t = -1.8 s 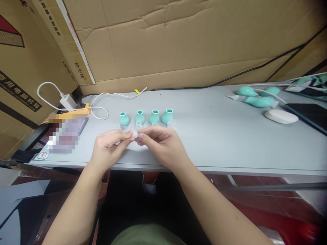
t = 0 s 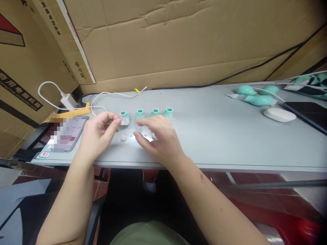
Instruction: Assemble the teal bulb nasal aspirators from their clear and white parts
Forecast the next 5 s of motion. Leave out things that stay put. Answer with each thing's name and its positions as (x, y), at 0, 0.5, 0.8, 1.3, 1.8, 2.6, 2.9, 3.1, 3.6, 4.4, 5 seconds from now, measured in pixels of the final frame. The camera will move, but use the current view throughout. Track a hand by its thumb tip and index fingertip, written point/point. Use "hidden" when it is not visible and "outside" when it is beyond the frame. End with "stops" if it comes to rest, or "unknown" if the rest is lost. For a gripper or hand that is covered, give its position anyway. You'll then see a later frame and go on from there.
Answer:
clear plastic connector body: (123, 122) (137, 132) (137, 134) (136, 136) (137, 137) (136, 137) (124, 131) (120, 125) (123, 127) stops
left hand: (123, 120)/(120, 124) (137, 132)/(136, 132) (137, 133)/(137, 133) (137, 132)/(136, 135) (138, 134)/(137, 138) (136, 133)/(135, 136) (123, 129)/(121, 131) (121, 122)/(117, 124) (120, 129)/(117, 121) (122, 105)/(120, 99) (123, 108)/(123, 103)
right hand: (136, 129)/(133, 126) (139, 129)/(137, 134) (142, 132)/(141, 139) (142, 131)/(142, 141) (142, 134)/(144, 142) (140, 134)/(140, 141) (136, 122)/(140, 130) (140, 118)/(144, 124) (142, 110)/(145, 119) (170, 112)/(170, 115) (181, 129)/(183, 130)

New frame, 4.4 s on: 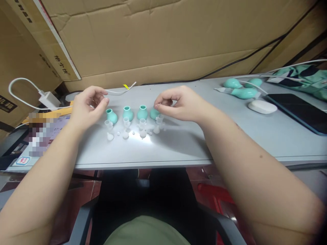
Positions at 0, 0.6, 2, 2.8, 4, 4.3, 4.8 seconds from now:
white cone-shaped nozzle tip: (156, 130) (156, 130) (141, 117) (127, 105) (132, 107) stops
left hand: (107, 102)/(105, 96) (108, 105)/(108, 100) (144, 120)/(150, 109) (128, 108)/(122, 104) (132, 114)/(133, 103) (131, 110)/(135, 104) (132, 111)/(134, 104)
right hand: (157, 107)/(157, 110) (168, 125)/(171, 125) (141, 113)/(145, 114) unknown

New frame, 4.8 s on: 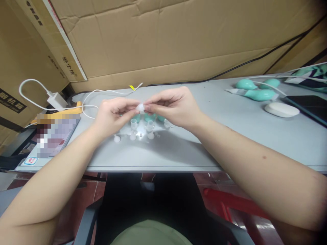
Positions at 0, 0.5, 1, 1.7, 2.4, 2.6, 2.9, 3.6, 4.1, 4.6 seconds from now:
white cone-shaped nozzle tip: (141, 108) (141, 109) (142, 110) (143, 112) (143, 114) (144, 116) (144, 114) (141, 137) (143, 141) (141, 142)
left hand: (140, 113)/(142, 106) (140, 114)/(144, 108) (141, 114)/(144, 108) (141, 115)/(144, 112) (145, 118)/(144, 119) (144, 118)/(144, 119) (145, 118)/(144, 119) (135, 137)/(143, 140) (142, 140)/(147, 139) (142, 132)/(145, 131)
right hand: (142, 108)/(142, 108) (144, 111)/(145, 111) (145, 110)/(147, 112) (142, 120)/(146, 109) (144, 122)/(146, 113) (144, 122)/(147, 113) (142, 119)/(146, 111) (156, 101)/(162, 102) (181, 121)/(181, 123) (174, 126)/(179, 126)

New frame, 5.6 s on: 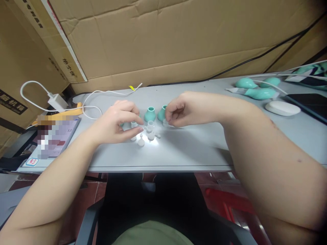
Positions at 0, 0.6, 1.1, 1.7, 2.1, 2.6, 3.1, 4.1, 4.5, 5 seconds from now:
clear plastic connector body: (166, 121) (145, 112) (142, 110) (137, 110) (137, 111) (137, 110) (137, 112) (139, 111) (138, 116) (137, 119)
left hand: (141, 126)/(142, 127) (148, 120)/(150, 110) (141, 117)/(140, 108) (140, 114)/(142, 111) (141, 113)/(142, 111) (143, 112)/(143, 111) (143, 113)/(143, 111) (146, 118)/(146, 108) (143, 121)/(146, 114) (144, 122)/(147, 118)
right hand: (177, 124)/(171, 126) (146, 119)/(152, 113) (142, 116)/(149, 108) (142, 113)/(143, 113) (141, 113)/(144, 114) (140, 114)/(144, 111) (139, 116)/(145, 110) (145, 114)/(145, 115) (145, 115)/(150, 121) (145, 117)/(152, 123)

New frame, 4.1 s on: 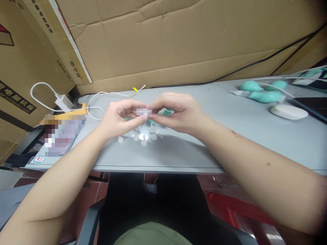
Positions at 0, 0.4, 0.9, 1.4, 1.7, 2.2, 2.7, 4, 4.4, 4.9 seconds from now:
clear plastic connector body: (144, 112) (142, 117) (141, 120) (142, 120) (142, 119) (142, 119) (162, 87) (161, 80) (151, 88) (151, 111)
teal rubber bulb: (166, 113) (166, 113) (166, 113) (166, 113) (166, 113) (166, 113) (166, 113) (161, 111) (146, 111) (123, 100)
left hand: (149, 120)/(150, 109) (146, 122)/(149, 116) (147, 123)/(151, 119) (146, 124)/(151, 119) (147, 122)/(150, 118) (146, 121)/(150, 119) (141, 113)/(146, 92) (152, 117)/(150, 105) (148, 115)/(150, 109) (129, 99)/(130, 99)
right hand: (148, 115)/(149, 117) (149, 117)/(153, 122) (148, 118)/(155, 124) (148, 118)/(156, 123) (149, 117)/(156, 123) (150, 117)/(157, 124) (162, 93)/(166, 91) (158, 79)/(167, 85) (146, 88)/(156, 93) (148, 116)/(156, 111)

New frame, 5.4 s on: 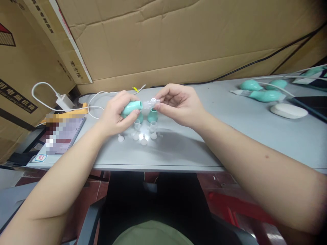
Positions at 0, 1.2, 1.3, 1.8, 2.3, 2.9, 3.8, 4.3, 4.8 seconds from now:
clear plastic connector body: (150, 104) (147, 110) (147, 111) (148, 111) (148, 111) (148, 111) (149, 116) (145, 105) (119, 83)
teal rubber bulb: (132, 108) (134, 113) (134, 113) (135, 113) (135, 113) (136, 115) (138, 118) (130, 110) (113, 97)
left hand: (138, 110)/(138, 108) (142, 116)/(141, 111) (142, 117)/(141, 112) (143, 117)/(142, 113) (144, 116)/(143, 110) (145, 117)/(143, 111) (147, 122)/(145, 115) (142, 110)/(138, 104) (123, 91)/(119, 87)
right hand: (148, 108)/(155, 104) (146, 121)/(152, 114) (146, 122)/(152, 115) (146, 121)/(153, 114) (145, 116)/(153, 115) (145, 121)/(154, 117) (147, 122)/(154, 119) (146, 111)/(148, 103) (145, 142)/(143, 140)

